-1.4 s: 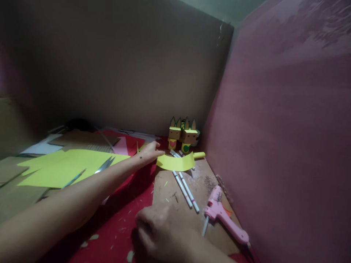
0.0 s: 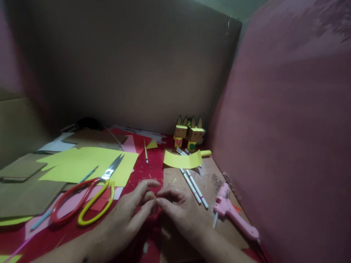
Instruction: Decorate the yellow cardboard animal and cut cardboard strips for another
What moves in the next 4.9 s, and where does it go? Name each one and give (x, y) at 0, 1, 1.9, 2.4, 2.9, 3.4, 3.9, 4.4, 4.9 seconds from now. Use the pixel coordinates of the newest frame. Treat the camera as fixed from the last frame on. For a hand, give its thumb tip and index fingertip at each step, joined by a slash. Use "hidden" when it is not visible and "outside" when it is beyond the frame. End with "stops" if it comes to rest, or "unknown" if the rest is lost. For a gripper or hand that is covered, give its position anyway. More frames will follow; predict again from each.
left hand: (154, 198)/(160, 191) (161, 208)/(159, 189) (150, 206)/(159, 185) (150, 209)/(162, 187) (153, 215)/(164, 190) (155, 210)/(164, 194) (146, 224)/(166, 201) (110, 181)/(123, 176) (63, 153)/(60, 152)
right hand: (155, 201)/(153, 197) (160, 205)/(156, 212) (159, 205)/(153, 207) (160, 209)/(154, 213) (160, 210)/(158, 220) (162, 205)/(160, 212) (155, 210)/(149, 208) (158, 203)/(160, 213) (156, 207)/(155, 214)

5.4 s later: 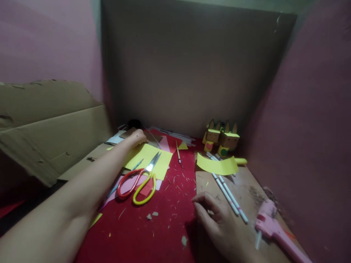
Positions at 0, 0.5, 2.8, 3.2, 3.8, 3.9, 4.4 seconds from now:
large creased cardboard piece: (82, 166) (82, 166) (82, 166) (82, 166) (82, 166) (82, 166) (101, 175)
corrugated cardboard strip: hidden (149, 138) (178, 146) stops
right hand: (197, 204)/(192, 209) (197, 204)/(192, 208) (195, 202)/(191, 209) (195, 204)/(191, 210) (195, 205)/(192, 211) (194, 205)/(192, 210) (176, 199)/(183, 204)

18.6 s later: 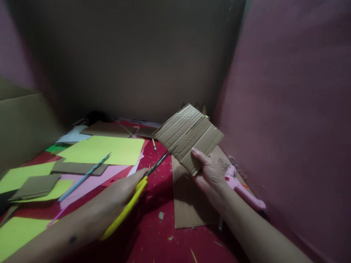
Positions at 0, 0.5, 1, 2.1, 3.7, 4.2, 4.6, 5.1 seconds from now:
red and yellow scissors: hidden (147, 176) hidden (145, 184) hidden (146, 179) stops
large creased cardboard piece: (189, 137) (183, 142) (181, 143) (174, 149) (178, 159) (179, 158) (180, 159) (178, 161)
right hand: (191, 150)/(195, 145) (185, 156)/(190, 147) (183, 157)/(188, 149) (178, 163)/(181, 151) (174, 167)/(174, 156) (175, 167)/(178, 158) stops

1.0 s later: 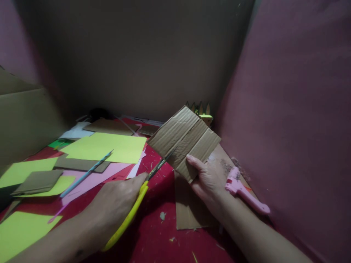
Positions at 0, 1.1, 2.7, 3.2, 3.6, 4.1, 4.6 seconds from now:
red and yellow scissors: hidden (146, 182) hidden (148, 178) (148, 178) (146, 177) (133, 173)
large creased cardboard piece: (184, 142) (177, 148) (181, 159) (182, 158) (183, 158) (181, 161) (179, 162)
right hand: (186, 157)/(191, 149) (181, 163)/(184, 151) (177, 166)/(176, 156) (178, 167)/(181, 158) (179, 166)/(182, 158) (178, 168)/(179, 157) (176, 169)/(179, 157)

